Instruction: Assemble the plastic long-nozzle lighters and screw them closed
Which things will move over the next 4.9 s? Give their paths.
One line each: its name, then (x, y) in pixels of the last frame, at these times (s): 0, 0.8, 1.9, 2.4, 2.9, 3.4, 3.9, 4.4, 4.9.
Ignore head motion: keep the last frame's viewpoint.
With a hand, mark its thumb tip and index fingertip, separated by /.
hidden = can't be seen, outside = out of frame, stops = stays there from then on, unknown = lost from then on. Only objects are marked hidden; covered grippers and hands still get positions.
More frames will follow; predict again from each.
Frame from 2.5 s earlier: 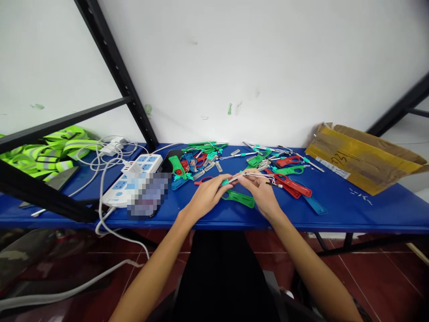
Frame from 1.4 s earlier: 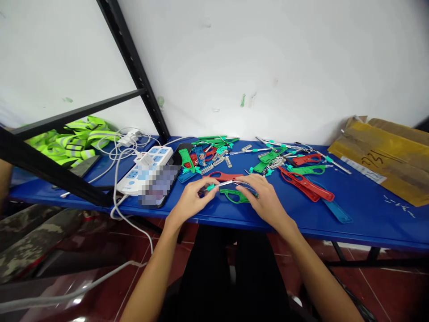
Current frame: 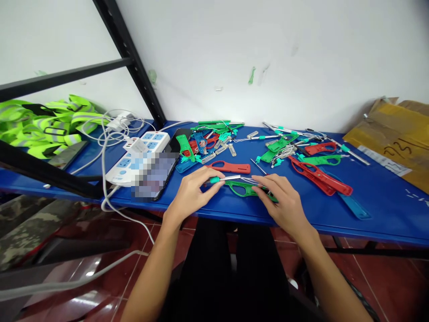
green lighter shell half: (247, 189) (250, 189) (248, 189) (250, 190) (253, 189) (252, 190) (251, 191) (252, 190) (257, 192)
metal nozzle tube with teal collar and wires: (220, 179) (228, 183) (223, 186) (225, 183) (231, 181) (231, 181) (226, 183) (225, 184) (228, 187)
left hand: (222, 182)/(224, 180) (224, 183)/(230, 179) (227, 186)/(226, 187) (227, 188)/(227, 189) (229, 189)/(228, 190) (229, 189)/(229, 191) (229, 189)/(228, 191) (231, 190)/(231, 185) (252, 187)/(249, 187)
right hand: (255, 188)/(249, 179) (251, 191)/(247, 183) (254, 191)/(250, 189) (264, 195)/(257, 190) (264, 192)/(259, 192) (269, 193)/(256, 193) (267, 198)/(255, 193) (263, 199)/(258, 197) (265, 195)/(259, 197)

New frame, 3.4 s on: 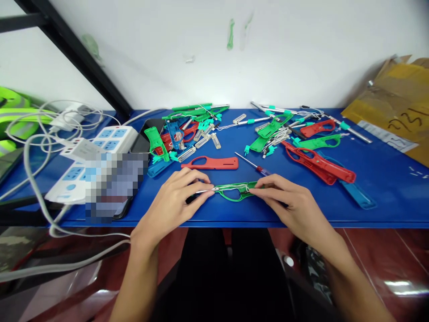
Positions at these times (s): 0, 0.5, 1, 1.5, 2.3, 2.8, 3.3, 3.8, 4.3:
green lighter shell half: (241, 190) (240, 190) (242, 189) (246, 190) (249, 191) (255, 192) stops
metal nozzle tube with teal collar and wires: (208, 190) (202, 193) (200, 196) (204, 200) (203, 210) stops
left hand: (212, 192)/(214, 193) (212, 193)/(213, 194) (216, 194)/(215, 186) (241, 187)/(238, 186) (234, 183)/(237, 180) (195, 165)/(205, 159) (202, 173)/(213, 167) (196, 151)/(206, 145) (243, 137)/(243, 135)
right hand: (261, 194)/(246, 195) (259, 198)/(245, 195) (255, 200)/(248, 198) (257, 196)/(249, 198) (260, 197)/(253, 198) (339, 169)/(331, 169) (330, 180)/(331, 163) (322, 184)/(324, 161) (322, 179)/(324, 160)

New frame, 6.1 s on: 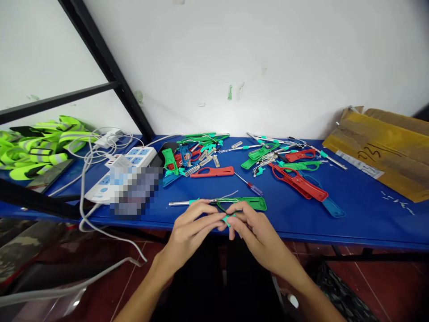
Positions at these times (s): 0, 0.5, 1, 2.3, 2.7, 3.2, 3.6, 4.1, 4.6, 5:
green lighter shell half: (247, 203) (237, 203) (236, 205) (231, 206) stops
small teal plastic trigger: (227, 220) (223, 198) (224, 204) stops
left hand: (219, 224)/(228, 217) (215, 197)/(221, 195) (218, 203)/(223, 202) (220, 203)/(223, 196) (222, 202)/(221, 200) (218, 201)/(221, 200) (217, 199)/(220, 200) stops
right hand: (226, 216)/(221, 219) (238, 203)/(239, 198) (236, 210)/(236, 207) (237, 211)/(225, 202) (233, 212)/(225, 198) (235, 210)/(224, 201) stops

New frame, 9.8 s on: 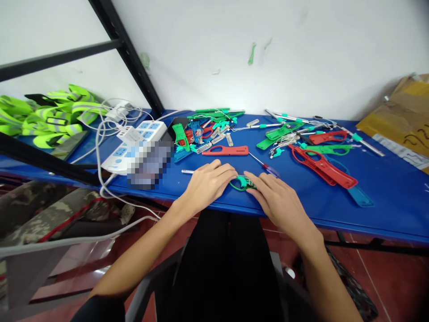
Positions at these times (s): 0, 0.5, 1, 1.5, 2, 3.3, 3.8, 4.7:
left hand: (233, 177)/(235, 176) (230, 176)/(235, 175) (233, 176)/(236, 175) (234, 177)/(238, 177) (234, 178)/(238, 178) (242, 198)/(250, 188) (242, 197)/(248, 184) (246, 181)/(245, 181)
right hand: (249, 190)/(242, 174) (248, 189)/(244, 178) (249, 187)/(247, 177) (248, 190)/(244, 182) (248, 190)/(240, 178) (257, 191)/(250, 189) (257, 190)/(254, 185) (260, 187)/(254, 188)

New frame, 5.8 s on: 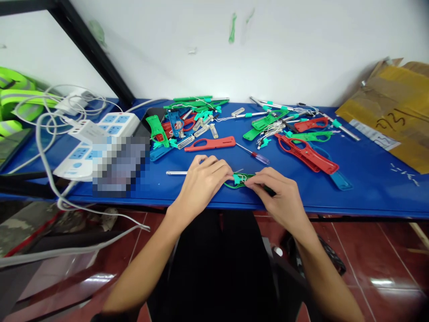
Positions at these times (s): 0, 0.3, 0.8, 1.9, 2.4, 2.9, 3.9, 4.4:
metal nozzle tube with teal collar and wires: (196, 174) (197, 177) (207, 171) (200, 172) (201, 178) (201, 178) (197, 179) (196, 178)
left hand: (235, 174)/(231, 177) (233, 175)/(232, 167) (220, 174)/(221, 169) (214, 171)/(218, 174) (214, 179)/(221, 176) (214, 178)/(220, 175) (214, 178)/(221, 176) (214, 178)/(219, 170)
right hand: (249, 182)/(244, 185) (250, 181)/(246, 183) (250, 182)/(243, 183) (253, 178)/(248, 179) (254, 177)/(249, 178) (254, 177)/(251, 180) (245, 187)/(231, 177) (241, 189)/(229, 177)

